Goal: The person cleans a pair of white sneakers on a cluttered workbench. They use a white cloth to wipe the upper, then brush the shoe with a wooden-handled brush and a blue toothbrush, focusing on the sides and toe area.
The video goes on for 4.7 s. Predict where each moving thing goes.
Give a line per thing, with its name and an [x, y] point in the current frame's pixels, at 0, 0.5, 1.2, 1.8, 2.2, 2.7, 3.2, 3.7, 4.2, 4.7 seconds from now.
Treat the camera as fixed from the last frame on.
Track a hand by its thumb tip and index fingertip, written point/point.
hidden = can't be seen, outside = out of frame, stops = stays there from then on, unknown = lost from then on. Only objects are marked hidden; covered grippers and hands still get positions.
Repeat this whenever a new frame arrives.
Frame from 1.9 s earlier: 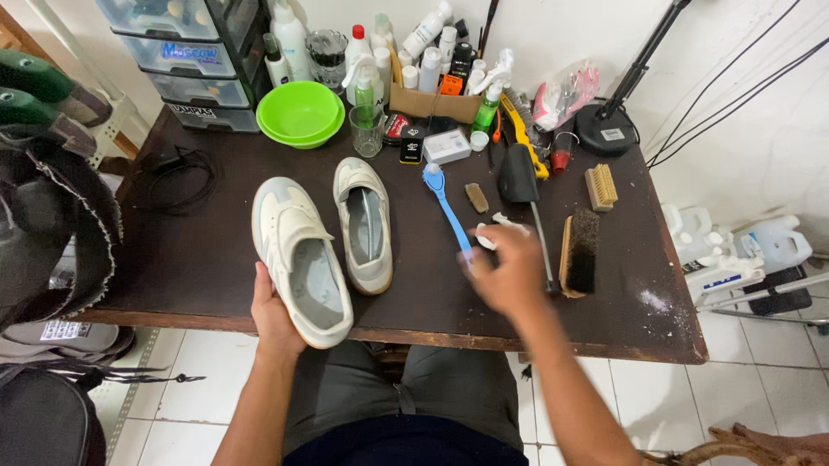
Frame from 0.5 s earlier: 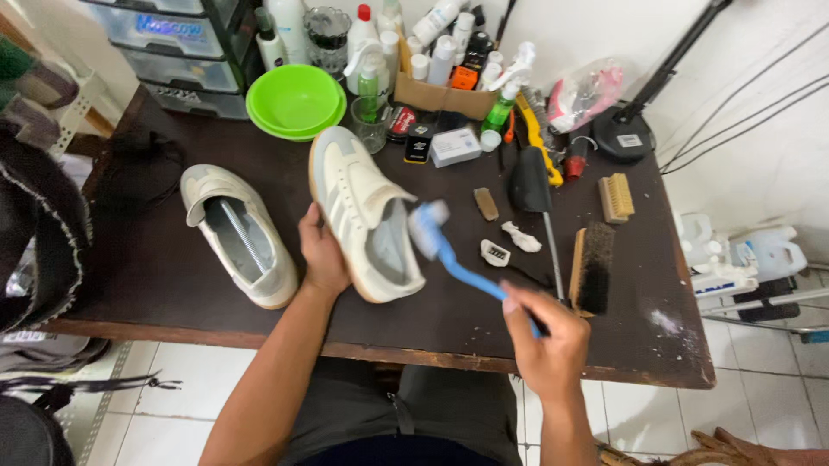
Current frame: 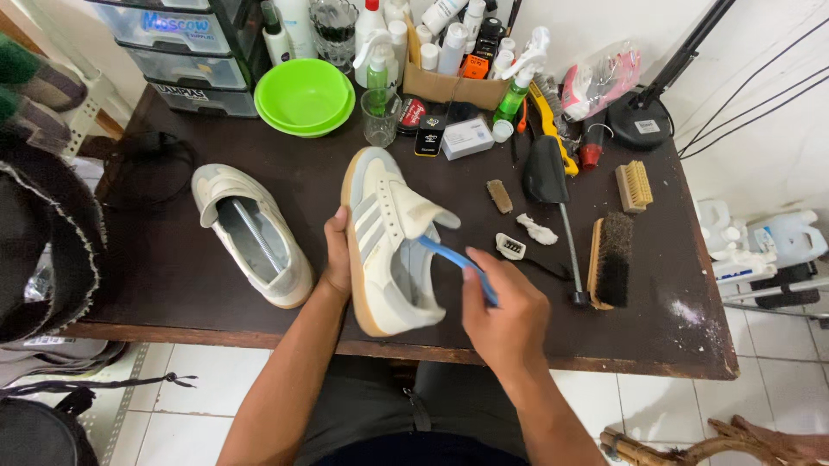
white sneaker with grey stripes: [390, 242] [386, 232] [395, 247] [390, 247] [387, 249] [388, 250] [401, 243] [394, 258] [411, 260] [409, 264]
long blue toothbrush-style brush: [453, 256] [484, 269] [453, 257] [462, 247] [466, 241] [452, 262] [467, 277] [457, 294] hidden hidden
left hand: [341, 211]/[385, 208] [337, 196]/[374, 193] [359, 202]/[398, 205] [354, 209]/[387, 211] [348, 215]/[378, 218] [344, 220]/[370, 223] [349, 224]/[374, 228] [325, 207]/[362, 213] [330, 196]/[379, 181] [359, 196]/[400, 188]
right hand: [473, 271]/[465, 258] [509, 296]/[502, 296] [474, 281]/[477, 293] [484, 271]/[486, 279] [487, 260]/[492, 276] [480, 291]/[469, 303] [475, 299]/[480, 313] [441, 297]/[448, 316] [431, 297]/[438, 311] [430, 304]/[437, 318]

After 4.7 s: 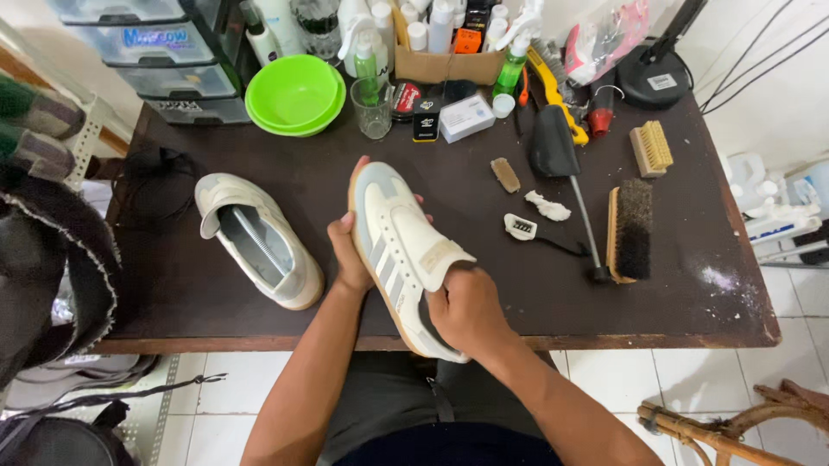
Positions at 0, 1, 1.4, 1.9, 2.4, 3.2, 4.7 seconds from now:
white sneaker with grey stripes: [405, 256] [398, 244] [438, 182] [425, 169] [423, 167] [431, 190] [388, 160]
long blue toothbrush-style brush: hidden [447, 276] [471, 234] [449, 283] [467, 266] [459, 289] [516, 250]
left hand: [345, 192]/[389, 179] [348, 209]/[384, 202] [393, 237]/[401, 197] [373, 233]/[392, 236] [367, 218]/[384, 233] [361, 220]/[377, 242] [335, 202]/[367, 224]
right hand: [438, 294]/[447, 308] [476, 287]/[461, 286] [485, 260]/[478, 250] [471, 300]/[463, 298] [491, 298]/[484, 299] [488, 308]/[474, 301] [542, 282]/[537, 269]

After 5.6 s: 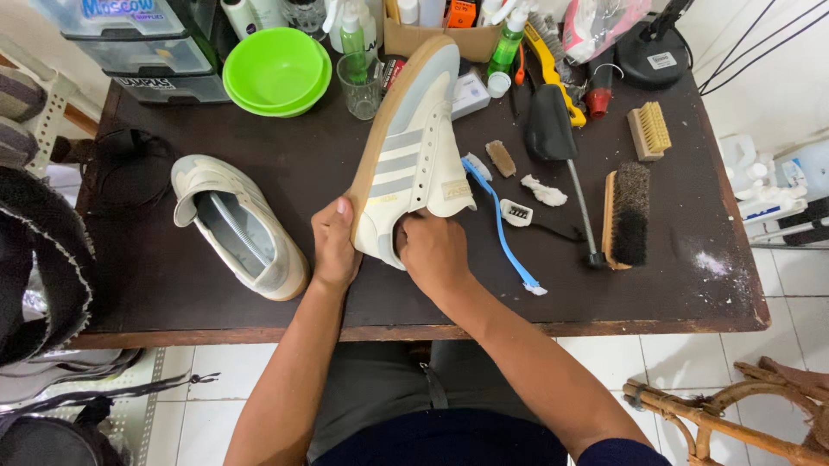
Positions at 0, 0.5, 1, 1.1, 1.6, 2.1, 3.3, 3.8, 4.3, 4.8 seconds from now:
white sneaker with grey stripes: [409, 155] [411, 154] [379, 138] [386, 138] [408, 152] [412, 155] [407, 155] [417, 163] [402, 151] [406, 153]
left hand: [345, 207]/[367, 227] [344, 206]/[369, 219] [316, 193]/[361, 203] [322, 198]/[363, 217] [347, 205]/[367, 222] [353, 197]/[372, 214] [346, 207]/[367, 222] [353, 200]/[376, 216] [338, 195]/[368, 215] [344, 199]/[369, 210]
right hand: [405, 233]/[409, 240] [412, 230]/[414, 239] [420, 233]/[412, 231] [408, 219]/[403, 224] [399, 222]/[414, 242] [398, 215]/[408, 235] [395, 230]/[404, 237] [418, 239]/[425, 258] [406, 234]/[400, 236] [397, 225]/[411, 243]

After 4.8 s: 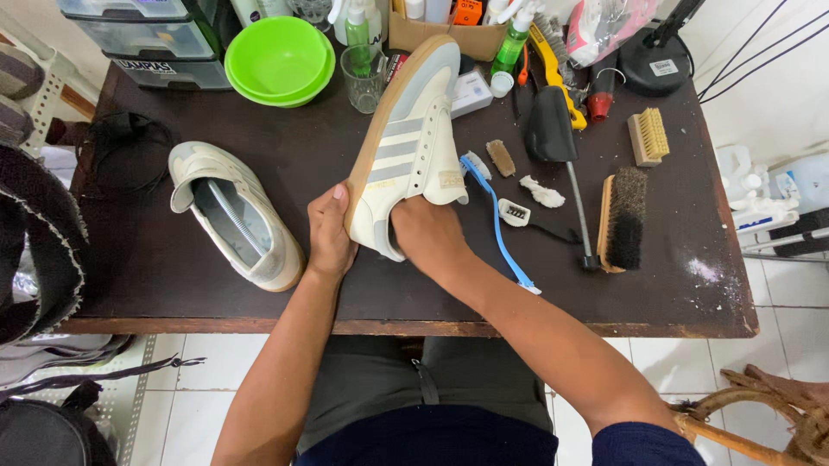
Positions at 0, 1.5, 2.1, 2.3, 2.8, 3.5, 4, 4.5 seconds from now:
white sneaker with grey stripes: [407, 148] [413, 159] [381, 138] [403, 149] [405, 153] [411, 159] [406, 155] [395, 164]
left hand: [343, 192]/[367, 204] [353, 195]/[373, 189] [321, 187]/[354, 196] [336, 197]/[362, 209] [346, 195]/[365, 185] [350, 196]/[370, 194] [340, 194]/[366, 193] [320, 201]/[360, 185]
right hand: [395, 220]/[408, 239] [404, 217]/[414, 234] [454, 253]/[460, 234] [406, 226]/[410, 231] [399, 222]/[410, 239] [395, 218]/[409, 239] [417, 231]/[427, 242] [393, 263]/[401, 275]

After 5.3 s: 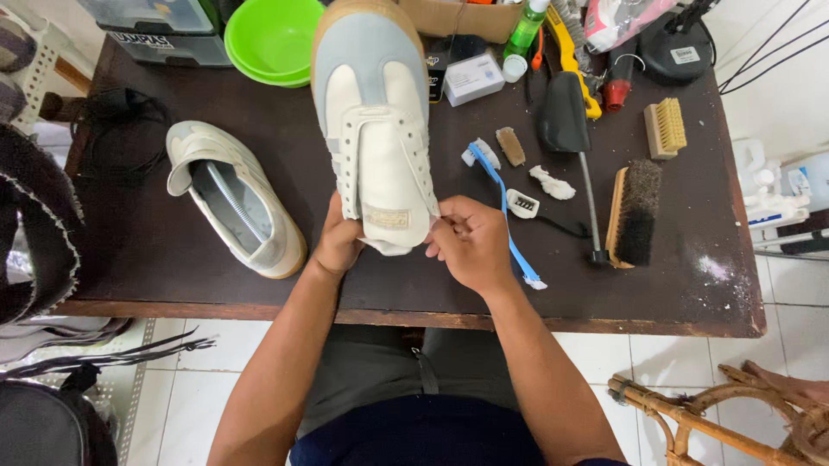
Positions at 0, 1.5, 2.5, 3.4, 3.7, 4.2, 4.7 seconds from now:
white sneaker with grey stripes: [376, 129] [420, 132] [428, 144] [413, 128] [427, 134] [429, 143] [433, 154]
left hand: [370, 237]/[376, 179] [395, 227]/[383, 164] [398, 221]/[390, 169] [362, 194]/[372, 158] [372, 200]/[385, 157] [382, 204]/[382, 166] [396, 208]/[392, 172]
right hand: [437, 230]/[429, 225] [439, 228]/[437, 213] [426, 217]/[444, 232] [460, 251]/[473, 252] [427, 215]/[425, 219] [412, 207]/[429, 229] [414, 201]/[418, 216]

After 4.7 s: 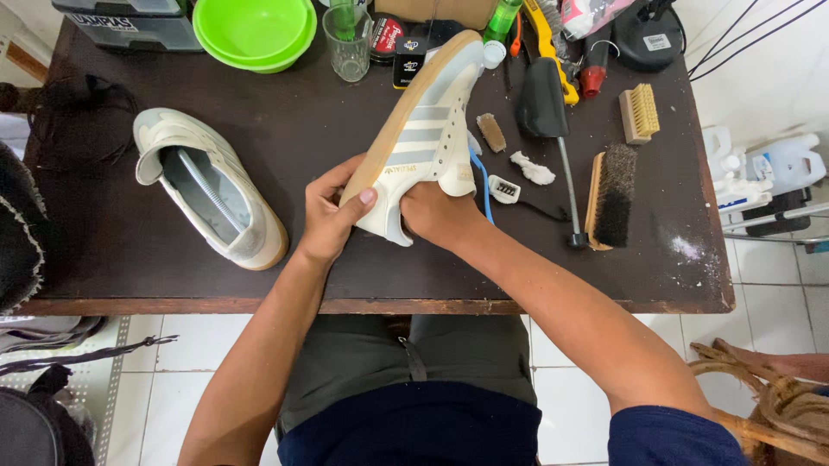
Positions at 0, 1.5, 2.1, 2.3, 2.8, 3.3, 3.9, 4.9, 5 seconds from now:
white sneaker with grey stripes: [417, 140] [410, 138] [413, 131] [410, 129] [415, 141] [390, 113] [405, 126] [414, 133] [415, 132]
left hand: [381, 195]/[375, 158] [365, 184]/[367, 176] [363, 185]/[367, 182] [363, 184]/[368, 179] [369, 186]/[368, 166] [330, 176]/[347, 167] [349, 176]/[356, 162] [351, 181]/[360, 160] [352, 182]/[361, 162]
right hand: [398, 189]/[403, 204] [387, 191]/[405, 217] [394, 190]/[410, 204] [392, 195]/[414, 217] [389, 188]/[410, 216] [430, 230]/[440, 235] [390, 190]/[399, 207] [406, 215]/[402, 202] [394, 211]/[396, 204]

